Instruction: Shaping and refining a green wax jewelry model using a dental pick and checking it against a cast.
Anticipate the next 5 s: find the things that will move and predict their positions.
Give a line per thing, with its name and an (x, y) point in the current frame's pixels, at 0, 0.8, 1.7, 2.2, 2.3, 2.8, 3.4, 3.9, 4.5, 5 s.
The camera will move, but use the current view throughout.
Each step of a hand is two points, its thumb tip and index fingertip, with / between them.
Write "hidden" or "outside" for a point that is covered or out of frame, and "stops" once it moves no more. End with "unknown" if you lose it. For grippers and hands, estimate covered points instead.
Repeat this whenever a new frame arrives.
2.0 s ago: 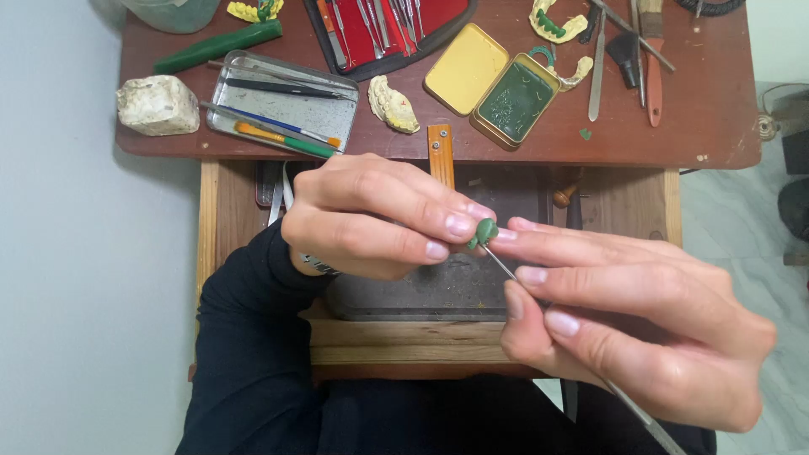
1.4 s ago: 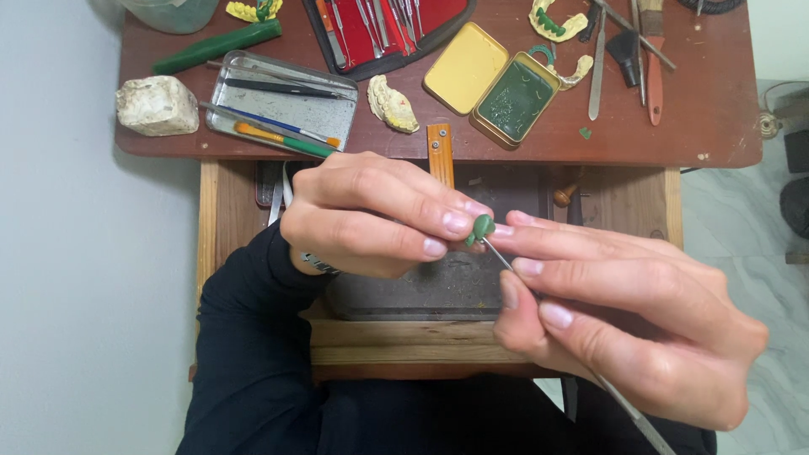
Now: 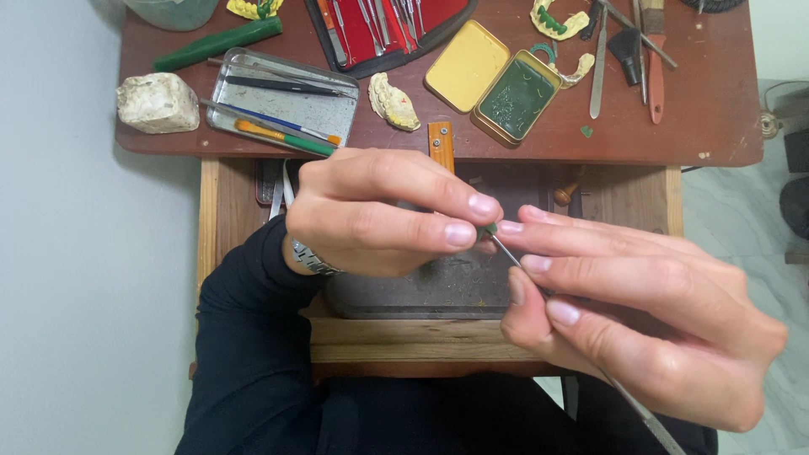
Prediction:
small green wax model: (488, 230) (485, 237) (486, 234) (487, 236) (487, 236) (482, 240) (466, 243) (466, 255) (521, 205) hidden
metal dental pick: (584, 345) (583, 345) (584, 346) (587, 352) (588, 354) (590, 354) (634, 360) (698, 326) (743, 120) (658, 15)
left hand: (476, 226)/(463, 237) (463, 257)/(455, 255) (454, 262)/(456, 254) (453, 266)/(452, 263) (451, 266)/(454, 263) (449, 273)/(451, 274) (453, 260)/(433, 259) (480, 265)/(431, 255) (504, 218)/(512, 219) (443, 236)/(460, 226)
right hand: (499, 301)/(552, 310) (498, 297)/(550, 314) (502, 292)/(553, 318) (501, 289)/(552, 319) (504, 294)/(554, 324) (515, 304)/(575, 328) (569, 335)/(640, 342) (634, 289)/(711, 304) (637, 97)/(666, 74) (663, 60)/(674, 36)

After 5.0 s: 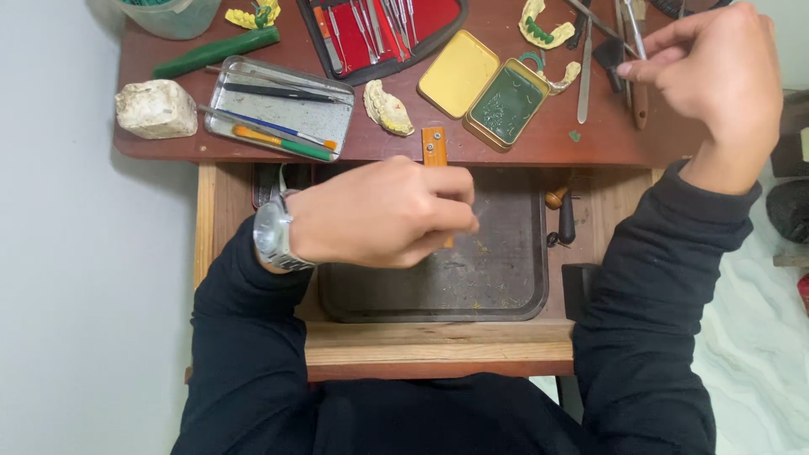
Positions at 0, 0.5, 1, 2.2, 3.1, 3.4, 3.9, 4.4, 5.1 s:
small green wax model: hidden hidden hidden (417, 117) (473, 145) (482, 136) hidden hidden (482, 177)
metal dental pick: (635, 32) (651, 18) (647, 14) hidden (382, 33) stops
black dusting brush: (609, 61) (609, 61) (609, 61) (605, 54) (655, 19) (506, 173) (511, 168) (516, 180) (584, 184)
left hand: (439, 238)/(456, 228) (470, 200)/(487, 201) (475, 172)/(469, 153) (435, 137)/(405, 109) (458, 155)/(469, 124) (468, 156)/(460, 130) (474, 173)/(467, 147) (476, 174)/(475, 151) (468, 174)/(492, 116)
right hand: (642, 74)/(651, 53) (653, 59)/(670, 56) (651, 45)/(657, 44) (603, 97)/(622, 88) (677, 62)/(701, 30) (523, 194)/(532, 171) (538, 193)/(538, 173) (536, 207)/(528, 209) (587, 216)/(632, 199)

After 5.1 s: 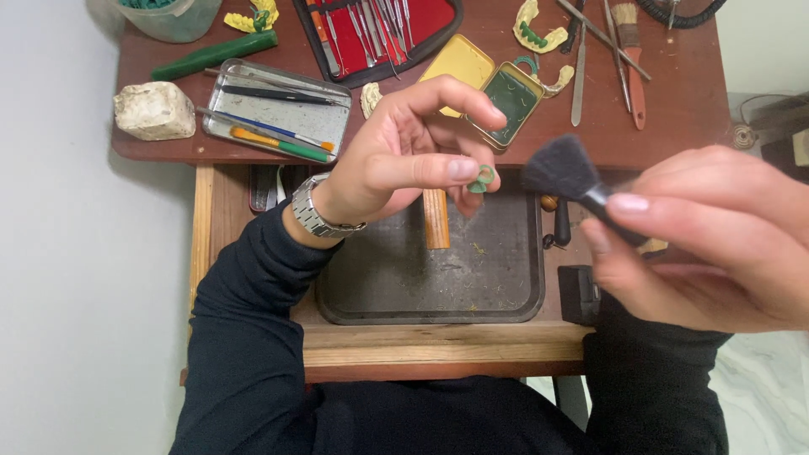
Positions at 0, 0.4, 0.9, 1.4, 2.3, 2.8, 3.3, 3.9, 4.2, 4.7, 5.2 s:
small green wax model: (482, 178) (496, 175) (487, 176) (486, 215) (470, 265) (475, 277) (468, 292) (471, 292) (472, 295) (474, 300) (469, 295)
black dusting brush: (582, 185) (511, 206) (501, 265) (524, 240) (505, 225) (496, 226) (490, 232) (488, 231) (486, 233) (487, 235) (489, 241)
left hand: (468, 175)/(492, 118) (476, 189)/(495, 130) (470, 181)/(482, 137) (470, 238)/(457, 211) (466, 258)/(450, 268) (463, 301)/(456, 305) (452, 314)/(441, 335) (452, 322)/(445, 340) (455, 322)/(449, 344) (463, 324)/(457, 346) (461, 303)/(449, 320)
right hand: (585, 216)/(629, 199) (523, 224)/(534, 224) (519, 295)/(525, 282) (536, 259)/(549, 259) (495, 270)/(501, 259) (485, 287)/(497, 265) (478, 298)/(488, 273) (477, 296)/(484, 273) (477, 299)/(484, 273) (478, 295)/(483, 273) (478, 309)/(487, 282)

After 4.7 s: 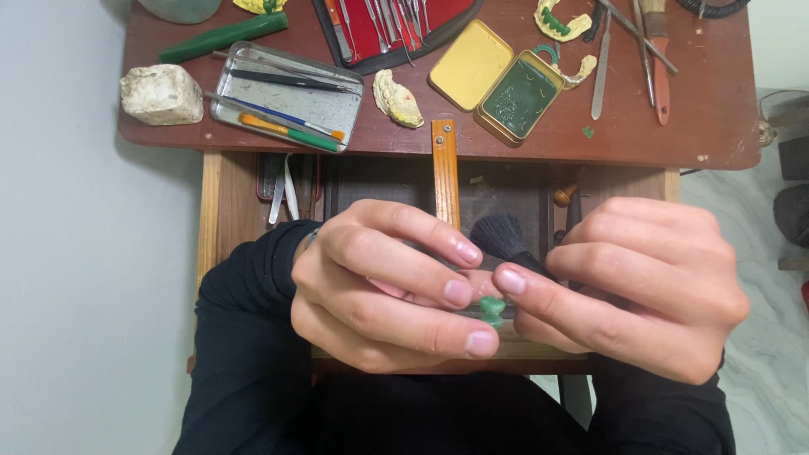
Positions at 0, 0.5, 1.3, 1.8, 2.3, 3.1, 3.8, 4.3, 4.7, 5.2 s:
small green wax model: (490, 310) (486, 306) (475, 301) (465, 238) (453, 173) (456, 137) (514, 194) (529, 191) (517, 215) (525, 235)
black dusting brush: (511, 246) (512, 253) (514, 253) (652, 15) (622, 77) stops
pale yellow dental cast: (397, 100) (397, 100) (397, 100) (397, 100) (485, 132) hidden hidden hidden hidden hidden
left hand: (477, 337)/(469, 357) (476, 314)/(462, 332) (464, 314)/(452, 323) (475, 261)/(452, 261) (456, 185)/(437, 186) (458, 153)/(438, 136) (508, 212)/(509, 189) (517, 240)/(521, 179) (506, 242)/(512, 204) (521, 258)/(529, 220)
right hand: (494, 303)/(501, 279) (493, 317)/(504, 289) (493, 316)/(501, 293) (666, 37)/(682, 46) (458, 123)/(462, 95) (514, 116)/(505, 88) (533, 193)/(550, 157) (567, 198)/(579, 155) (550, 240)/(575, 186) (558, 259)/(586, 206)

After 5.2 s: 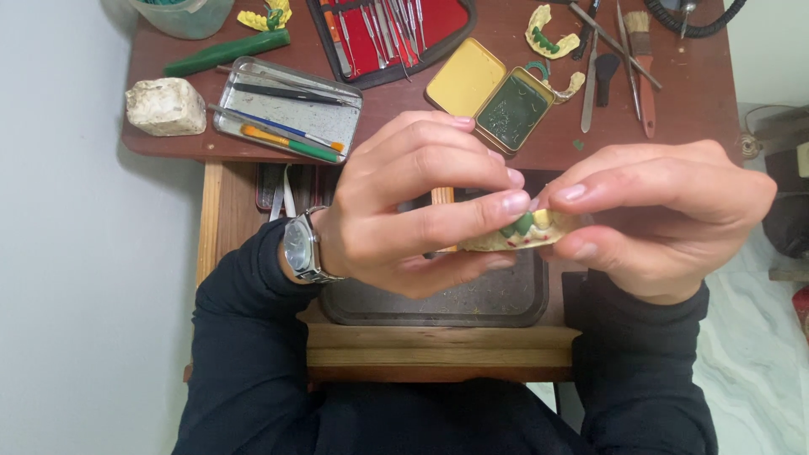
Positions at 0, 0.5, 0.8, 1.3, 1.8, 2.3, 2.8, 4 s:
small green wax model: (518, 224) (519, 212) (519, 212) (517, 215) (522, 219) (538, 241) (527, 238) (520, 275)
pale yellow dental cast: hidden hidden (515, 228) (540, 227) hidden (485, 232) (482, 248) (480, 234)
left hand: (514, 246)/(522, 204) (518, 255)/(515, 208) (518, 255)/(512, 208) (517, 252)/(523, 234) (515, 242)/(504, 223) (510, 270)/(460, 189) (496, 276)/(464, 246) (485, 281)/(499, 167)
right hand: (550, 248)/(574, 196) (547, 239)/(573, 188) (544, 241)/(571, 189) (536, 256)/(569, 192) (545, 240)/(566, 181) (554, 251)/(552, 223) (532, 253)/(528, 225) (534, 282)/(533, 258)

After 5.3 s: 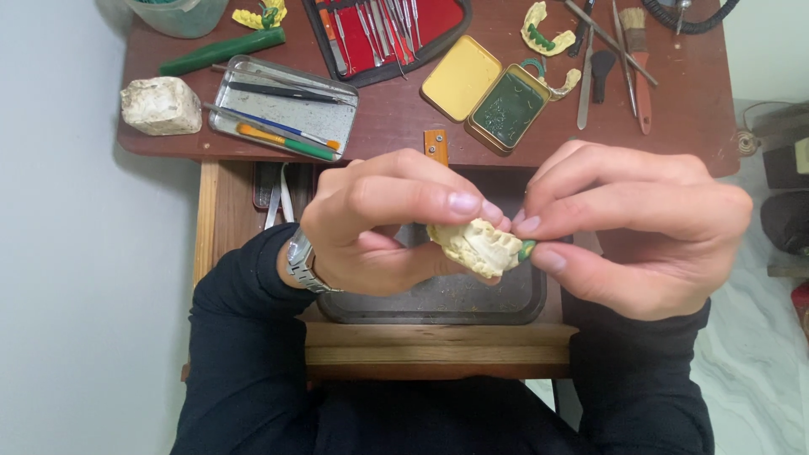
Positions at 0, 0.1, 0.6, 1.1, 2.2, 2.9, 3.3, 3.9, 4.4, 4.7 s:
small green wax model: (526, 250) (523, 250) (527, 251) (533, 257) (532, 264) (533, 251) (521, 181) (522, 195) (509, 215) (507, 219)
pale yellow dental cast: (479, 246) (480, 250) (495, 271) (503, 274) (483, 263) (528, 257) (534, 187) (530, 165) (523, 186) (522, 188)
left hand: (486, 265)/(455, 208) (482, 256)/(453, 215) (473, 283)/(477, 295) (484, 331)/(483, 337) (475, 276)/(435, 226) (511, 270)/(510, 256) (505, 275)/(502, 205) (508, 204)/(484, 151) (509, 223)/(489, 179) (506, 226)/(489, 184)
right hand: (535, 260)/(536, 227) (532, 260)/(533, 227) (530, 255)/(535, 232) (515, 279)/(544, 264) (498, 279)/(539, 245) (521, 267)/(558, 232) (528, 212)/(585, 177) (570, 203)/(567, 153) (560, 232)/(566, 181) (551, 229)/(562, 195)

